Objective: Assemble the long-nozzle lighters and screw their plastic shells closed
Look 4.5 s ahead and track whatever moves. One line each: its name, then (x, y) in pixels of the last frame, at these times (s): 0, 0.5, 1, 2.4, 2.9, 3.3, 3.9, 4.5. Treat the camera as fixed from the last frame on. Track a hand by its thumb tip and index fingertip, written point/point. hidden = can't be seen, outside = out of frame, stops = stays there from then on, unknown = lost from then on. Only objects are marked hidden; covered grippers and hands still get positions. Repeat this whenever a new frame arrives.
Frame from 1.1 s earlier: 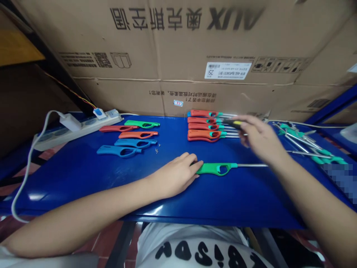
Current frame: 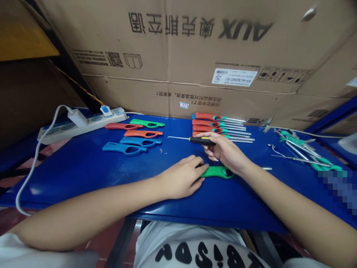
black and yellow screwdriver: (196, 139) (225, 133) (233, 134) (234, 136) (234, 137) (235, 139) (231, 139) (226, 142)
left hand: (204, 180)/(210, 171) (208, 173)/(210, 158) (204, 155)/(204, 157) (205, 160)/(207, 161) (205, 162)/(206, 161) (207, 166)/(206, 166) (209, 172)/(208, 173) (206, 179)/(211, 161)
right hand: (207, 139)/(197, 137) (241, 114)/(230, 126) (249, 113)/(236, 125) (247, 115)/(236, 128) (251, 113)/(238, 128) (256, 116)/(235, 129) (226, 144)/(231, 115) (217, 148)/(227, 124)

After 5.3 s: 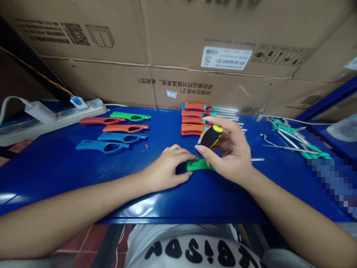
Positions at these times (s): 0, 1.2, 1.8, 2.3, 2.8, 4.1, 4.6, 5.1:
right hand: (196, 152)/(204, 121) (206, 143)/(198, 121) (217, 138)/(205, 118) (211, 140)/(200, 121) (208, 143)/(204, 123) (210, 146)/(202, 130) (215, 142)/(198, 126) (210, 144)/(199, 127)

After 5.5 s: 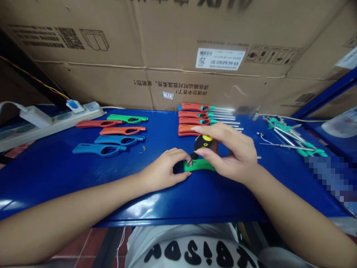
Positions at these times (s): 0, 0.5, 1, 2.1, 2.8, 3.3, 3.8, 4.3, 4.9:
green long-nozzle lighter: (206, 165) (207, 165) (208, 165) (199, 166) (201, 165) (199, 166) (200, 165) (198, 165) (211, 162)
right hand: (200, 151)/(192, 132) (205, 143)/(193, 125) (207, 141)/(191, 127) (199, 153)/(186, 136) (209, 147)/(188, 137) (201, 149)/(186, 137) (202, 149)/(187, 135) (202, 149)/(189, 136) (237, 120)/(233, 120)

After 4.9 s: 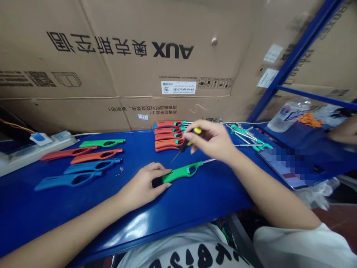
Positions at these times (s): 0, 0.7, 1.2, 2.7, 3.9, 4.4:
black and yellow screwdriver: hidden (227, 134) (225, 135) (217, 139) stops
green long-nozzle lighter: (185, 171) (185, 176) hidden (176, 129) (176, 128) (173, 130)
right hand: (187, 134)/(187, 134) (224, 139)/(221, 136) (221, 140)/(217, 137) (211, 138)/(211, 135) (216, 130)/(211, 131) (208, 135)/(203, 134)

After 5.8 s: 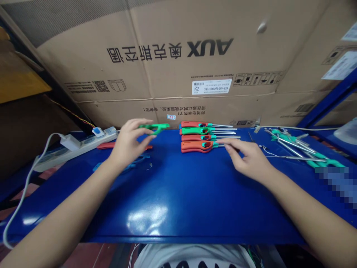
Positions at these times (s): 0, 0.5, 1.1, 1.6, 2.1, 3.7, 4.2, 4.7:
green plastic shell half: (153, 128) (195, 180) (200, 167) (201, 159) (206, 152) (189, 160) stops
green plastic shell half: hidden (200, 191) (201, 171) (206, 174) (206, 175) (204, 181) stops
metal nozzle tube with wires: (290, 158) (290, 158) (290, 158) (290, 158) (290, 158) hidden (286, 153) (286, 144)
left hand: (156, 136)/(155, 137) (196, 195)/(197, 191) (188, 174)/(190, 163) (188, 174)/(190, 158) (188, 176)/(193, 175) (191, 189)/(195, 181) (189, 185)/(192, 177) (190, 185)/(191, 176)
right hand: (225, 148)/(216, 144) (205, 193)/(207, 194) (214, 173)/(214, 170) (215, 156)/(213, 156) (219, 149)/(221, 157) (254, 138)/(252, 139) (278, 138)/(283, 141) (285, 140)/(289, 139)

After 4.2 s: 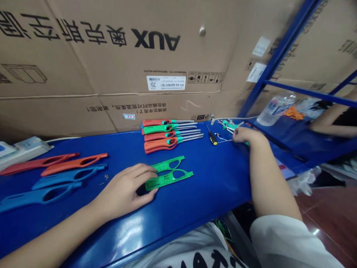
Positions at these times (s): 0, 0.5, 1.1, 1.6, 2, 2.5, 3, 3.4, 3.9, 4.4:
green plastic shell half: (169, 178) (169, 179) (161, 175) (148, 178) stops
metal nozzle tube with wires: (232, 139) (231, 132) (204, 112) (174, 147) (165, 159) (166, 165) (168, 171) (168, 171) (168, 173) (169, 175)
left hand: (155, 189)/(158, 179) (156, 189)/(157, 178) (149, 184)/(146, 179) (144, 176)/(142, 161) (150, 177)/(155, 163) (147, 179)/(152, 170) (147, 175)/(151, 169) (145, 178)/(152, 170) (144, 177)/(150, 176) (144, 183)/(152, 174)
right hand: (226, 128)/(229, 130) (230, 129)/(233, 128) (208, 116)/(208, 118) (180, 151)/(175, 148) (175, 161)/(165, 158) (172, 167)/(168, 168) (174, 174)/(171, 172) (173, 170)/(172, 171) (174, 173)/(174, 175) (175, 174)/(175, 176)

